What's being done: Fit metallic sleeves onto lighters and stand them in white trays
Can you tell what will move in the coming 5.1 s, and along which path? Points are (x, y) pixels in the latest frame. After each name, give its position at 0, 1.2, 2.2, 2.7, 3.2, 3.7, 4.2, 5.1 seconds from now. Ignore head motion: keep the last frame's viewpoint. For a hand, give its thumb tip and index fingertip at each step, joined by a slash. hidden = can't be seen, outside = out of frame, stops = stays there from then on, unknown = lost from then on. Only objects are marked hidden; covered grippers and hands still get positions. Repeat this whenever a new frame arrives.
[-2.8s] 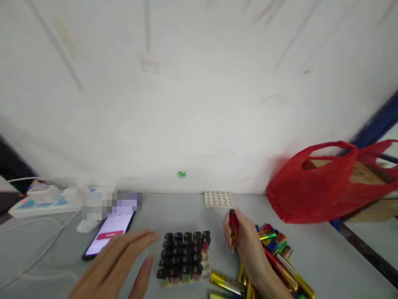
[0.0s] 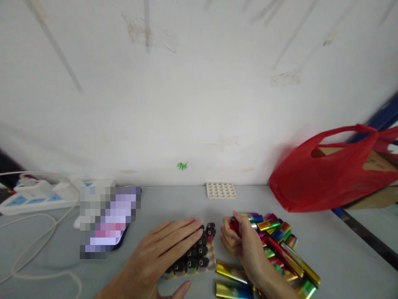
red and gold lighter: (234, 224) (219, 233) (216, 244) (209, 290) (219, 264) (209, 275) (221, 244) (213, 239)
left hand: (178, 274)/(202, 235) (181, 263)/(202, 232) (181, 261)/(202, 233) stops
right hand: (231, 211)/(234, 238) (218, 221)/(212, 227) (211, 231)/(215, 247) (209, 244)/(217, 261) outside (196, 293)/(200, 278) (217, 249)/(214, 249) (222, 249)/(227, 250)

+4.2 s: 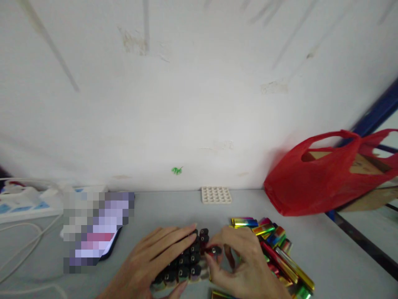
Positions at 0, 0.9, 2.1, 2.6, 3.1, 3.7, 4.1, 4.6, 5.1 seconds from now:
white tray filled with lighters: (182, 260) (182, 261) (183, 256) (184, 253) stops
red and gold lighter: (213, 251) (205, 245) stops
silver and gold lighter: (225, 282) (225, 282) (221, 213) (220, 224) (219, 217) (228, 222) (228, 227) stops
left hand: (174, 267)/(195, 239) (174, 268)/(195, 238) (175, 281)/(181, 211) (179, 277)/(181, 211) (170, 278)/(185, 211) (176, 276)/(186, 212) (171, 278)/(189, 216) (174, 274)/(188, 216) (170, 278)/(186, 218)
right hand: (210, 256)/(207, 256) (216, 256)/(221, 257) (228, 214)/(221, 208) (222, 218)/(211, 211) (223, 228)/(216, 222) (232, 212)/(234, 243) (229, 216)/(238, 246) (231, 214)/(238, 245) (232, 214)/(237, 244)

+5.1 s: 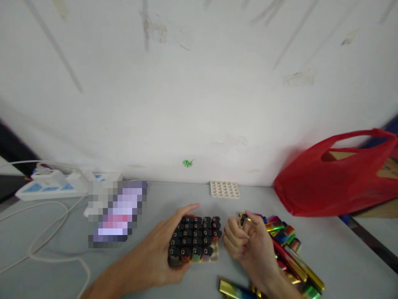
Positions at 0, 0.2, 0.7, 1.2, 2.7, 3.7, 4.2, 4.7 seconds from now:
silver and gold lighter: (244, 219) (242, 220) (245, 216) (228, 230) hidden hidden hidden hidden
blue and gold lighter: hidden hidden hidden hidden hidden (243, 206) (238, 216) (235, 214)
left hand: (181, 262)/(198, 209) (180, 264)/(196, 208) (177, 264)/(195, 207) (184, 259)/(196, 207) (190, 264)/(189, 198) (191, 268)/(190, 199) stops
right hand: (245, 209)/(247, 238) (243, 211)/(246, 239) (247, 206)/(243, 231) (225, 220)/(218, 222) (248, 215)/(243, 211) (248, 194)/(238, 191) (239, 200)/(235, 213) (245, 201)/(228, 218)

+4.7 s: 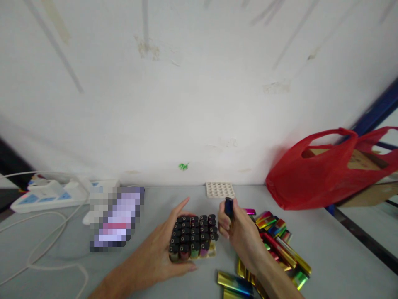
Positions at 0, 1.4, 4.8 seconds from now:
blue and gold lighter: (228, 210) (227, 219) hidden
left hand: (189, 266)/(188, 200) (190, 263)/(188, 201) (196, 273)/(207, 245)
right hand: (236, 198)/(223, 215) (226, 205)/(226, 232) (167, 256)/(148, 262)

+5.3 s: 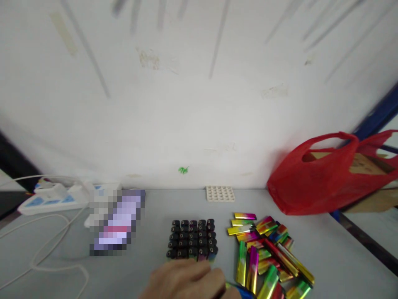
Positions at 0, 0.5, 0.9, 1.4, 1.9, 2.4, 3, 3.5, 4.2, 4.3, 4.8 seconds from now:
white tray filled with lighters: (192, 241) (192, 241) (192, 241) (192, 241) (189, 227) (186, 215) (187, 190) (189, 187) (195, 188) stops
empty white tray: (220, 194) (220, 194) (220, 194) (220, 194) (220, 194) (220, 194) (224, 191) (223, 227) (185, 249) (186, 249) (193, 243)

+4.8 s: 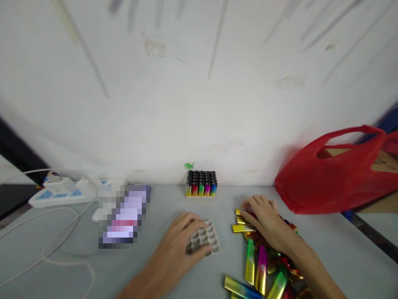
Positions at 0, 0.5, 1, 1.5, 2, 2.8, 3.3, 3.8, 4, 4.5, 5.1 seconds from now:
empty white tray: (200, 239) (199, 242) (205, 249) stops
magenta and gold lighter: (244, 212) (241, 205) (238, 212) (230, 221) (229, 223) (229, 224) (231, 224) (230, 224) (231, 225) (233, 223) (233, 221)
left hand: (206, 249)/(210, 231) (204, 244)/(207, 228) (207, 249)/(212, 237) (204, 249)/(206, 240) (203, 242)/(209, 226) (201, 240)/(207, 231) (201, 246)/(206, 226) (201, 248)/(206, 227) (201, 246)/(207, 227) (200, 247)/(207, 229) (202, 250)/(209, 232)
right hand: (242, 210)/(243, 212) (241, 205)/(242, 211) (231, 211)/(233, 217) (224, 221)/(220, 224) (220, 223)/(222, 229) (221, 223)/(223, 231) (222, 223)/(225, 230) (222, 223)/(225, 231) (222, 223)/(225, 231) (223, 220)/(226, 229) (235, 210)/(234, 229)

